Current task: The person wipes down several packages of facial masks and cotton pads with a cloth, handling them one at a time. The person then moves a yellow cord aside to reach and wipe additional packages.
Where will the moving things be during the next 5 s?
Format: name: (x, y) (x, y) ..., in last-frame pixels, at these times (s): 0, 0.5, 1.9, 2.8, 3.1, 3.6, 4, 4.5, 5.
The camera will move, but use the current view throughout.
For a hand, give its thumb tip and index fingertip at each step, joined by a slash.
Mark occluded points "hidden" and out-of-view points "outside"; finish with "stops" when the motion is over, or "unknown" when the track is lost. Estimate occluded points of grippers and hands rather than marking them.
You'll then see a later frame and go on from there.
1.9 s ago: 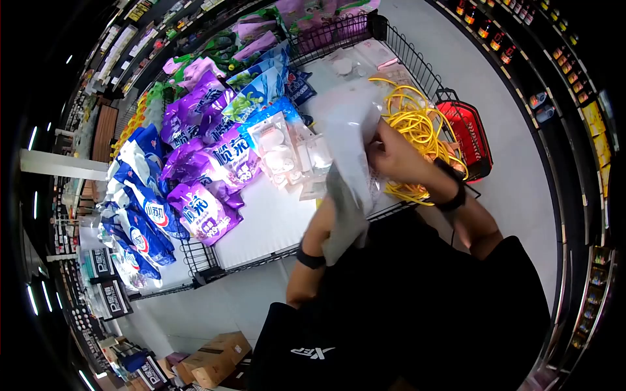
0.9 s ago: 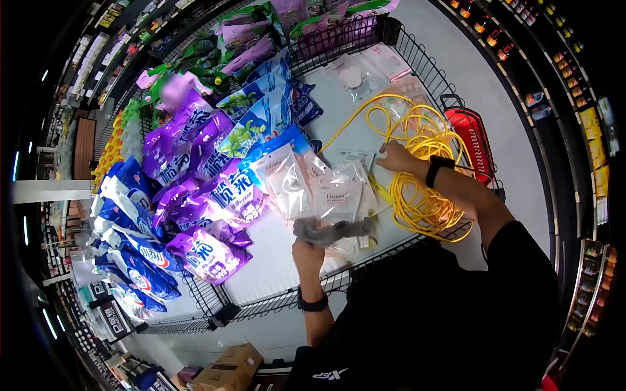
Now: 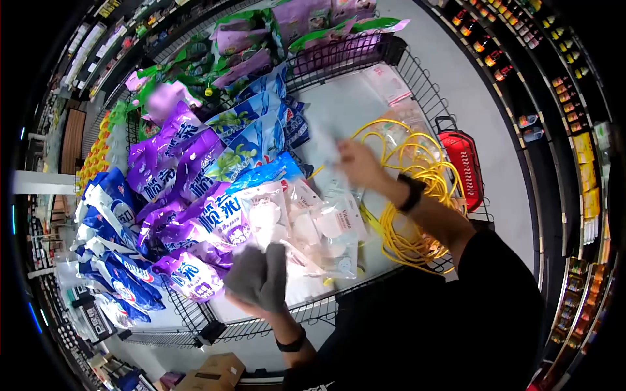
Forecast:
gray cloth: (258, 277) (364, 319) (397, 327) (380, 305) (343, 269) (308, 302) (339, 284) (347, 327) (366, 318)
white Vitamin pad package: (328, 142) (363, 281) (394, 259) (365, 233) (339, 228) stops
left hand: (277, 265)/(260, 259) (392, 313)/(387, 292) (390, 343)/(401, 276) (404, 332)/(384, 283) (379, 341)/(326, 308) (335, 310)/(284, 329) (328, 288)/(286, 282) (378, 314)/(361, 297) (385, 303)/(346, 285)
right hand: (332, 170)/(340, 163) (385, 360)/(390, 292) (445, 328)/(422, 276) (385, 281)/(365, 251) (333, 270)/(314, 263) (340, 286)/(329, 274) (368, 286)/(370, 271) (368, 304)/(366, 293) (390, 285)/(393, 285)

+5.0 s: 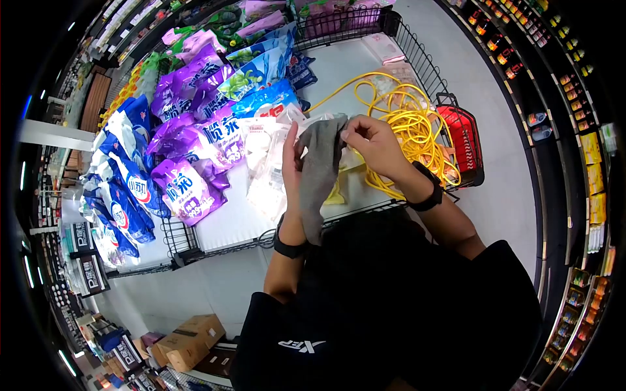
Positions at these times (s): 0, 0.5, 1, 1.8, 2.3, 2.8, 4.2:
gray cloth: (318, 171) (312, 167) (318, 170) (283, 143) (283, 144) (289, 152) (279, 193)
peach compressed-mask pouch: hidden hidden hidden (373, 74) (383, 83) (376, 75) (346, 170)
left hand: (336, 152)/(298, 120) (307, 155)/(272, 138) (347, 174)/(337, 155) (306, 137)/(297, 120) (300, 144)/(293, 126) (314, 138)/(300, 121) (302, 186)/(302, 181)
right hand: (342, 135)/(345, 139) (344, 137)/(349, 137) (306, 153)/(311, 153) (351, 100)/(353, 99) (379, 90)/(390, 81) (381, 84)/(386, 72) (353, 170)/(342, 149)

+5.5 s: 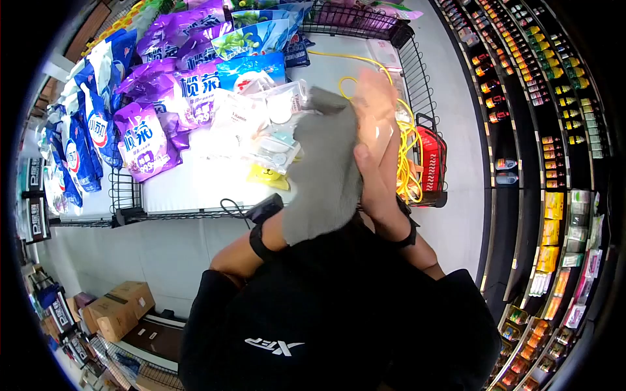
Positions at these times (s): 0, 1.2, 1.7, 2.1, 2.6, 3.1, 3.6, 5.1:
gray cloth: (323, 166) (287, 145) (345, 146) (284, 169) (311, 145) (366, 151) (343, 154) (322, 188)
coiled yellow cord: (409, 156) (409, 156) (409, 156) (409, 156) (409, 156) (409, 156) (392, 158) (378, 151)
peach compressed-mask pouch: (375, 112) (334, 131) (353, 132) (311, 149) (332, 117) stops
peach compressed-mask pouch: hidden (403, 114) (403, 114) (403, 114) (403, 114) (398, 110) (405, 110) (335, 142)
left hand: (360, 180)/(356, 137) (329, 150)/(318, 114) (392, 159)/(360, 115) (309, 176)/(303, 156) (312, 160)/(313, 146) (377, 163)/(393, 147) (365, 170)/(372, 159) (351, 181)/(342, 164)
right hand: (372, 142)/(387, 107) (344, 164)/(330, 129) (379, 140)/(378, 113) (344, 138)/(335, 132) (384, 102)/(385, 103) (404, 110)/(405, 109) (422, 126)/(424, 124) (375, 163)/(387, 119)

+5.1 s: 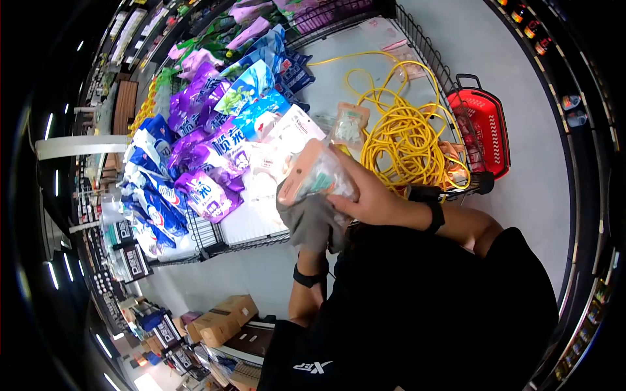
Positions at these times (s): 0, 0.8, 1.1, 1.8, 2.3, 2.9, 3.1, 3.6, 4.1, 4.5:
gray cloth: (311, 223) (309, 204) (298, 205) (313, 167) (306, 193) (313, 206) (317, 208) (333, 174) (316, 179) (325, 210)
peach compressed-mask pouch: (316, 176) (330, 195) (324, 211) (355, 191) stops
small pink mask pouch: (407, 63) (407, 63) (407, 63) (390, 86) (386, 80) (392, 83) (393, 75) (390, 70) (395, 73) (334, 181)
left hand: (340, 209)/(329, 194) (312, 183)/(311, 183) (309, 190)/(304, 185) (332, 155)/(328, 146) (317, 170)/(320, 172) (325, 184)/(335, 179) (321, 185)/(333, 182) (345, 157)/(356, 152) (340, 179)/(345, 161) (352, 210)/(344, 184)
right hand: (331, 201)/(336, 147) (352, 132)/(349, 133) (386, 61)/(384, 56) (397, 88)/(410, 76) (393, 86)/(399, 87) (398, 94)/(415, 95) (403, 86)/(418, 93) (388, 80)/(401, 70) (385, 98)/(389, 71) (352, 201)/(338, 150)

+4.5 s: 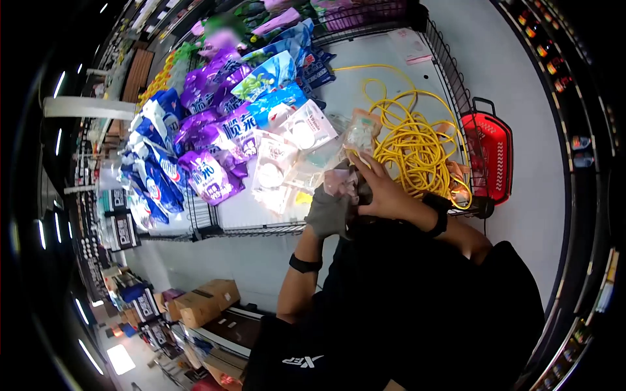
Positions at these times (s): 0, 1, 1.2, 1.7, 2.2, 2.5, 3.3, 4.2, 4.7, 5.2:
gray cloth: (329, 211) (343, 200) (338, 205) (272, 230) (261, 227) (262, 226) (265, 224) (254, 223) (254, 212) (259, 218)
white Vitamin pad package: hidden hidden hidden hidden (269, 136) (269, 136) (327, 67) (312, 64) hidden hidden
white Vitamin pad package: (307, 128) (307, 128) (307, 128) (307, 128) (331, 109) (347, 50) (397, 55) stops
small pink mask pouch: (342, 184) (349, 165) (349, 170) (357, 185) stops
bunch of white pad packages: (273, 166) (273, 166) (273, 166) (273, 166) (273, 166) (273, 166) (273, 166) (272, 158) (336, 43) (319, 49)
teal cotton pad package: (323, 156) (323, 156) (323, 156) (323, 156) (323, 156) (323, 156) (323, 156) (323, 156) (323, 156) (309, 143)
left hand: (355, 214)/(352, 188) (361, 194)/(356, 192) (356, 200)/(352, 196) (284, 217)/(277, 216) (269, 213)/(261, 217) (267, 210)/(262, 213) (273, 212)/(266, 205) (260, 209)/(255, 204) (263, 197)/(256, 193) (267, 202)/(260, 197)
right hand: (357, 207)/(353, 155) (359, 193)/(359, 172) (355, 188)/(360, 181) (342, 174)/(350, 146) (355, 95)/(354, 92) (371, 35)/(378, 27) (367, 59)/(371, 59) (281, 137)/(282, 132) (343, 27)/(348, 13) (305, 155)/(307, 140)

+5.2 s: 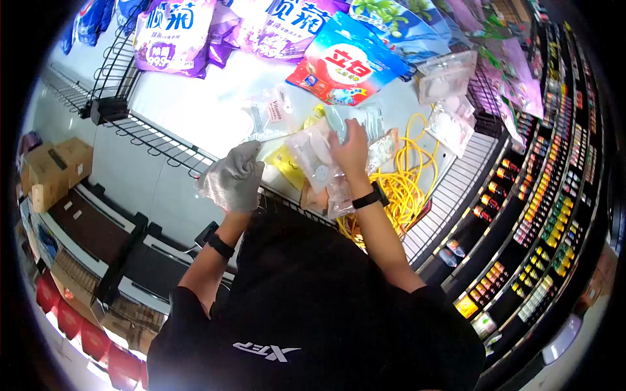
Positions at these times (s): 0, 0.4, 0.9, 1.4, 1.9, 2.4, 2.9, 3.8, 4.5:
gray cloth: (235, 178) (232, 184) (234, 185) (237, 178) (234, 180) (239, 178) (242, 182) (251, 183) (252, 186)
teal cotton pad package: (350, 125) (382, 127) (333, 139) (431, 102) (450, 109) stops
clear cotton pad package: (315, 156) (315, 156) (309, 162) (430, 86) (416, 99) (416, 99) hidden hidden hidden
clear Vitamin pad package: (259, 117) (259, 117) (259, 117) (259, 117) (259, 117) (259, 118) (417, 118) (438, 121) (438, 121)
yellow bear puff packages: (288, 164) (288, 164) (288, 164) (288, 164) (288, 164) (288, 164) (288, 164) (371, 131) (396, 124)
left hand: (260, 161)/(255, 148) (257, 171)/(254, 154) (253, 172)/(253, 159) (261, 165)/(260, 154) (255, 165)/(255, 150) (259, 168)/(259, 153) (265, 169)/(263, 155) (271, 180)/(271, 167) (269, 185)/(271, 177)
right hand: (333, 132)/(349, 119) (413, 135)/(410, 129) (346, 132)/(349, 123) (450, 100)/(469, 85) (289, 146)/(302, 107) (286, 117)/(291, 112) (431, 116)/(444, 108) (379, 140)/(402, 106) (372, 168)/(383, 151)

